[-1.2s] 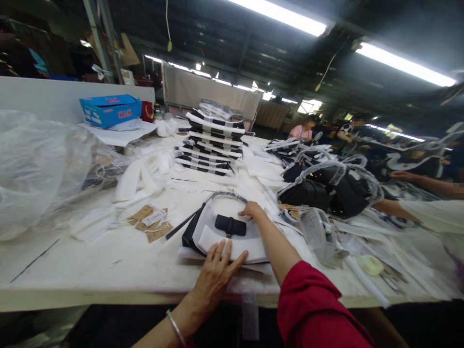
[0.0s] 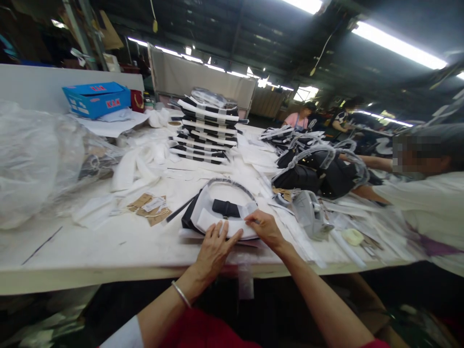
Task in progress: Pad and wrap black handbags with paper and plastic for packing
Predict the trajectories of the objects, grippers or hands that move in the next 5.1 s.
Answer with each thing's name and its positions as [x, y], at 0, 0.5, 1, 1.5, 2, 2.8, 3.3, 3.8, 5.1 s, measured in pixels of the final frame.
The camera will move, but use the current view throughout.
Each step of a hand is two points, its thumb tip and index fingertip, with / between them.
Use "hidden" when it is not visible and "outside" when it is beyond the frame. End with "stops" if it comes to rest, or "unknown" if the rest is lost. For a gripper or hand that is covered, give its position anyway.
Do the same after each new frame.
left hand: [226, 241]/[242, 229] [228, 241]/[242, 229] [238, 237]/[242, 232] [237, 239]/[248, 232] [237, 240]/[249, 235] [238, 240]/[248, 236] [238, 248]/[245, 239] [243, 235]/[241, 238] [242, 231]/[240, 234]
right hand: [248, 220]/[244, 221] [250, 227]/[246, 232] [249, 240]/[239, 233] [252, 244]/[243, 238] [256, 272]/[243, 260] [254, 256]/[244, 259] [251, 241]/[243, 241] [249, 230]/[247, 236] [247, 226]/[248, 230]

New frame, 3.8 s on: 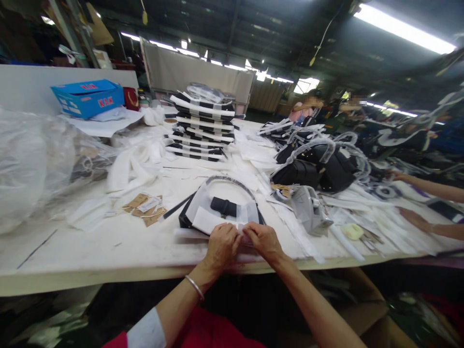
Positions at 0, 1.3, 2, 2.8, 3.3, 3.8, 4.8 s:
small piece of clear tape: hidden hidden hidden hidden [334, 219] [324, 239] [233, 220]
left hand: [239, 233]/[238, 236] [239, 229]/[237, 232] [241, 244]/[246, 237] [235, 244]/[246, 236] [235, 244]/[246, 236] [239, 247]/[246, 237] [239, 246]/[246, 238]

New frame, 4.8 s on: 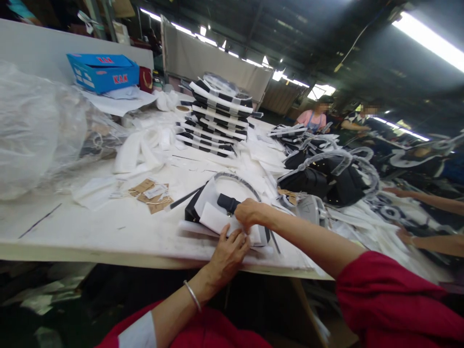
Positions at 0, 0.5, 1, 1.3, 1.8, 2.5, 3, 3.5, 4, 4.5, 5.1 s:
translucent wrapping strip: [242, 222] [247, 220] [247, 222] [247, 216] [248, 217] [248, 215] [248, 213] [249, 217] stops
left hand: [243, 248]/[251, 240] [245, 249]/[251, 240] [245, 247]/[250, 239] [243, 249]/[249, 238] [218, 226]/[221, 215] [205, 217]/[208, 214] [202, 233]/[208, 224] [197, 232]/[208, 224] [200, 232]/[207, 225] [199, 246]/[212, 234] [204, 235]/[209, 227]
right hand: [242, 235]/[244, 224] [251, 208]/[252, 201] [249, 217]/[244, 218] [240, 225]/[237, 225] [232, 232]/[233, 226] [230, 231]/[229, 223] [235, 236]/[233, 227] [217, 240]/[211, 223] [220, 237]/[210, 224] stops

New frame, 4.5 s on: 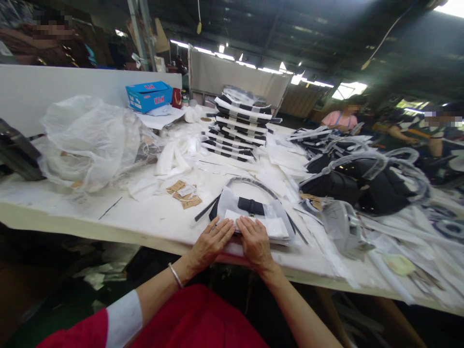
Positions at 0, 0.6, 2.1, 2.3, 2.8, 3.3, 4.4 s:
left hand: [225, 238]/[236, 228] [229, 228]/[234, 222] [231, 226]/[225, 215] [232, 226]/[227, 213] [234, 223]/[230, 215] [233, 224]/[229, 219] [232, 223]/[242, 214]
right hand: [244, 232]/[236, 220] [243, 232]/[237, 220] [247, 231]/[239, 217] stops

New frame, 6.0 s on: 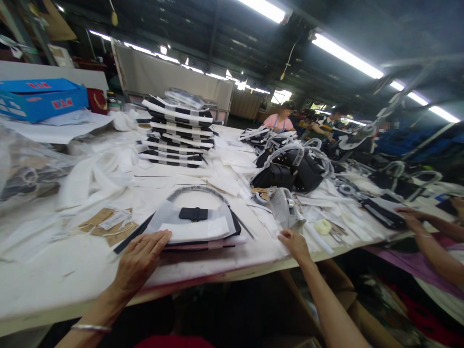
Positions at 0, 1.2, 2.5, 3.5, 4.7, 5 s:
black handbag with white padding: [191, 222] [192, 224] [191, 206] [191, 208] [187, 225] [188, 224]
translucent wrapping strip: [216, 226] [216, 227] [203, 205] [202, 208] hidden hidden
translucent wrapping strip: [280, 235] [286, 240] [210, 277] [166, 288] [177, 286] [175, 285]
left hand: [155, 247]/[174, 234] [155, 248]/[173, 234] [150, 231]/[153, 216] [146, 239]/[152, 221] [171, 250]/[181, 239] [171, 250]/[180, 239]
right hand: [282, 236]/[281, 235] [288, 244]/[288, 244] [212, 274]/[205, 277] [195, 251]/[190, 238] [187, 207]/[196, 192] [183, 203]/[187, 200]

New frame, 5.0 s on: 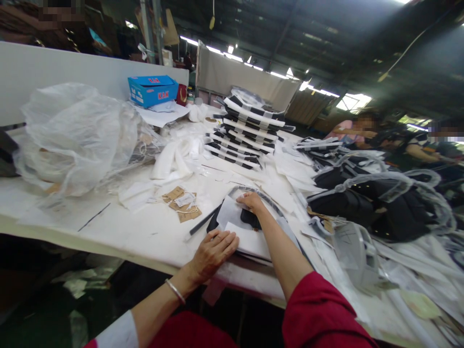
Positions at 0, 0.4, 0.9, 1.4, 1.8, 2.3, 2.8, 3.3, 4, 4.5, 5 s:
black handbag with white padding: [248, 227] [251, 230] [252, 230] [252, 230] [252, 230] [252, 229] [252, 229] [252, 229] [256, 232] stops
translucent wrapping strip: [220, 277] [222, 277] [222, 279] [223, 278] [222, 279] [222, 279] [221, 281] [226, 281] [234, 248] [233, 250] [239, 232]
right hand: [236, 201]/[240, 199] [236, 197]/[239, 191] [245, 210]/[245, 206] [249, 213]/[243, 202] [245, 215]/[245, 210] [243, 208]/[242, 203] [250, 203]/[251, 204] [246, 199]/[246, 202] [238, 241]/[234, 242] [234, 297]/[223, 285] [237, 272]/[228, 273]

